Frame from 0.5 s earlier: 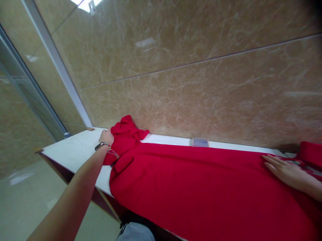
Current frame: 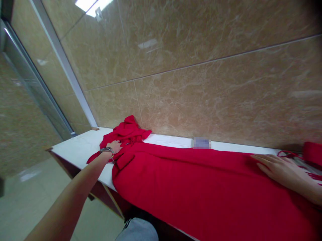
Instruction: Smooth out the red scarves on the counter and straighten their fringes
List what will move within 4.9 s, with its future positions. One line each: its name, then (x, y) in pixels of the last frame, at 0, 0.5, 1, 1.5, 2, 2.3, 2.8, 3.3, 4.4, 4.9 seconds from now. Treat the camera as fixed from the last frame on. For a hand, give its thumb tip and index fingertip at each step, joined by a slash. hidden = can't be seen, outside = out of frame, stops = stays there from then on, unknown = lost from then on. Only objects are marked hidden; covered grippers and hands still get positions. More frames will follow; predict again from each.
red fringed scarf: (186, 187) (183, 182) (177, 181) (181, 182) (179, 180) (180, 178) (180, 176) (182, 175) (178, 176) (179, 177)
left hand: (124, 147)/(124, 144) (159, 161)/(159, 152) (176, 176)/(177, 160) unknown
right hand: (258, 165)/(251, 159) (261, 162)/(253, 160) (215, 194)/(210, 176) (245, 186)/(241, 170) (241, 162)/(239, 152) (243, 164)/(243, 154) (244, 165)/(243, 156) (227, 181)/(222, 167) (196, 175)/(194, 164) (246, 172)/(243, 160)

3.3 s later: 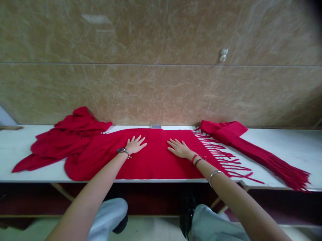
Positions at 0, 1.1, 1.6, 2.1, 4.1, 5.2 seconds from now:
red fringed scarf: (141, 154) (138, 155) (140, 156) (140, 157) (133, 162) (136, 150)
left hand: (148, 144)/(146, 137) (140, 145)/(138, 139) (140, 140)/(138, 135) (142, 138)/(140, 133) (115, 165)/(116, 165) (137, 145)/(138, 139)
right hand: (168, 148)/(166, 142) (150, 149)/(149, 143) (177, 141)/(177, 135) (192, 139)/(191, 136) (227, 164)/(220, 168) (205, 143)/(203, 141)

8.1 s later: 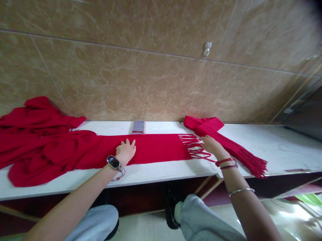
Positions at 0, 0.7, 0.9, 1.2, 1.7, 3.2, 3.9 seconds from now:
left hand: (134, 146)/(134, 140) (135, 147)/(133, 141) (134, 146)/(133, 141) (133, 146)/(133, 142) (170, 161)/(172, 150) (154, 156)/(157, 148) unknown

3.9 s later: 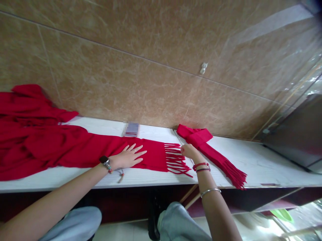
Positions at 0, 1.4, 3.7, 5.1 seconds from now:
right hand: (183, 150)/(181, 153) (182, 145)/(179, 143) unknown

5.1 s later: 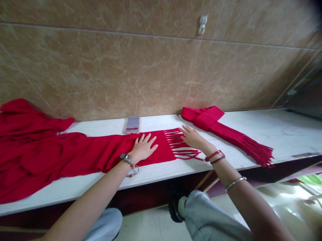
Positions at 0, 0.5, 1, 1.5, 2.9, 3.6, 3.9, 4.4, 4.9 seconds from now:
right hand: (182, 137)/(178, 131) (191, 141)/(188, 144) (187, 146)/(184, 150) (181, 152)/(177, 156) (193, 149)/(189, 153) (191, 141)/(189, 145) (182, 138)/(178, 141) (189, 137)/(189, 141) (171, 155)/(167, 157)

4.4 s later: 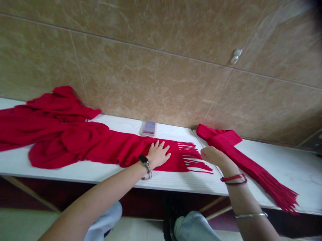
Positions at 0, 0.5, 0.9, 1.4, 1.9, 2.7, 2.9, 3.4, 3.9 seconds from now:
left hand: (170, 153)/(169, 146) (151, 166)/(154, 162) (143, 157)/(149, 158) (147, 154)/(149, 155) (145, 170)/(148, 173) (156, 157)/(155, 158) (153, 154)/(155, 154) (153, 152)/(156, 153) (156, 155)/(159, 151)
right hand: (203, 153)/(202, 158) (185, 166)/(179, 168) (187, 160)/(183, 163) (192, 157)/(187, 157) (190, 182)/(185, 185) (183, 165)/(181, 167) (182, 161)/(178, 156) (189, 154)/(185, 156) (205, 141)/(202, 144)

